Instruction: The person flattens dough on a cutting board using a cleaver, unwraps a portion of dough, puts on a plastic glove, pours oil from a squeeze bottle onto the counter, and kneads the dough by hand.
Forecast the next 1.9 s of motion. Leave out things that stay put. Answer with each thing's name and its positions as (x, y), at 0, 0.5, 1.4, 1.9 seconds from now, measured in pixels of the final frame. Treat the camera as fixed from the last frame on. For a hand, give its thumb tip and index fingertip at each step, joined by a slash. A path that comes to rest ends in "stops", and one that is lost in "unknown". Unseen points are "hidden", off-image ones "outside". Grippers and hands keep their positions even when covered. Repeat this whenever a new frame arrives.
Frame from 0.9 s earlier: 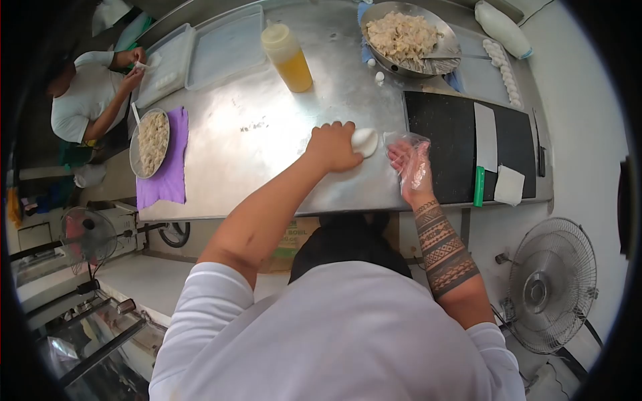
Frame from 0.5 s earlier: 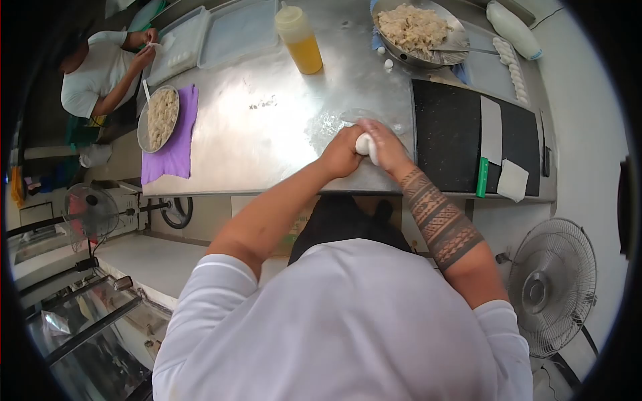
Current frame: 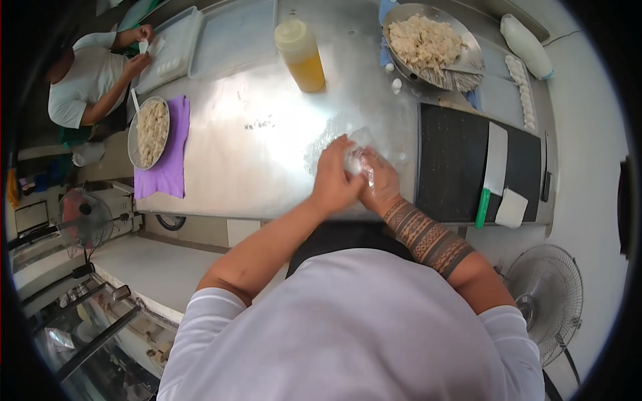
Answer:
white lump of dough: (354, 160) (342, 138) (378, 175) (353, 175)
left hand: (361, 175)/(354, 146) (387, 154)/(390, 137) (365, 191)/(365, 168) (352, 178)/(358, 157)
right hand: (353, 174)/(359, 152) (351, 148)/(351, 124) (432, 158)/(403, 154) (348, 165)/(357, 147)

